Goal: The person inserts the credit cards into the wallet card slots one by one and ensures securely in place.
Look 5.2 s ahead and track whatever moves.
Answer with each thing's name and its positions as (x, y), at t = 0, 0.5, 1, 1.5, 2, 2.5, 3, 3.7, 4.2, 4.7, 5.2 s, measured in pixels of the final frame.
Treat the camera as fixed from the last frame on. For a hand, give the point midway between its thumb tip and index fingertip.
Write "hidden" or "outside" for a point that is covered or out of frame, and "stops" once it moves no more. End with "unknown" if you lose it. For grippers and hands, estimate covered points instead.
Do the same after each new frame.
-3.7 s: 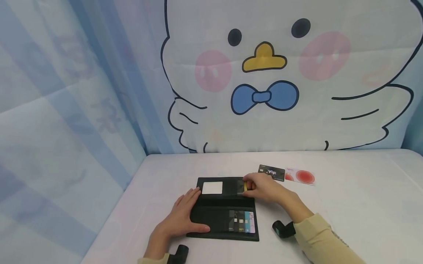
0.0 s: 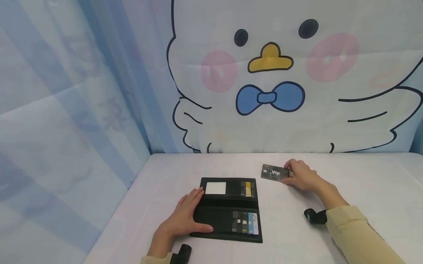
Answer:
black VIP card: (275, 173) (274, 173) (275, 176) (269, 172) (259, 177) (251, 183) (250, 185) (249, 185) (249, 184) (245, 187) (244, 188)
right hand: (284, 174) (283, 174) (283, 178) (277, 174) (267, 179) (258, 182) (258, 185) (256, 184) (256, 182) (251, 187) (253, 187)

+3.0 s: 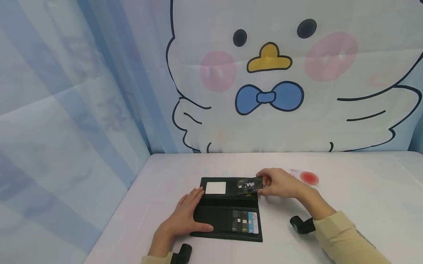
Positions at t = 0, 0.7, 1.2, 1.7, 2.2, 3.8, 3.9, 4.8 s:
black VIP card: (250, 185) (249, 185) (249, 183) (245, 187) (244, 187) (239, 187) stops
right hand: (257, 184) (256, 183) (255, 181) (251, 186) (253, 187) (240, 187) (240, 187) (257, 184)

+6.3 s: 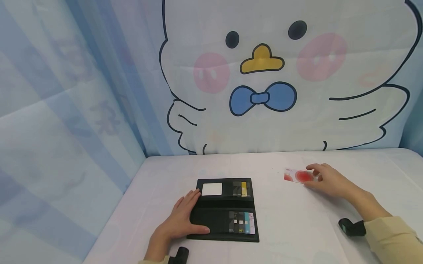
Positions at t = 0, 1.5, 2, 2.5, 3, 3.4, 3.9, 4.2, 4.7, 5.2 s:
white card with red circles: (299, 176) (298, 175) (286, 173) (272, 175) (260, 178) (251, 180) (245, 184) (242, 186) stops
right hand: (305, 177) (307, 177) (295, 176) (280, 177) (267, 178) (259, 180) (252, 183) (250, 184) stops

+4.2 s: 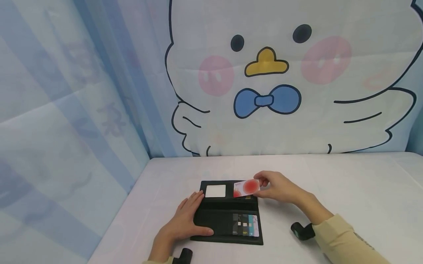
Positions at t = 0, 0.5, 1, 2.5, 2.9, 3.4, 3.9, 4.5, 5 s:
white card with red circles: (247, 188) (245, 188) (244, 188) (243, 190) (243, 190) (242, 190) (240, 190) (238, 191) (236, 191)
right hand: (254, 186) (252, 186) (251, 185) (254, 190) (254, 189) (252, 189) (248, 190) (243, 190) (240, 190)

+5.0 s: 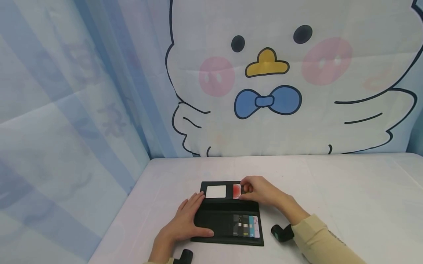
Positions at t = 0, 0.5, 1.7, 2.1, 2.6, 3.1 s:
right hand: (241, 191) (238, 191) (244, 189) (254, 189) (271, 192) (291, 197)

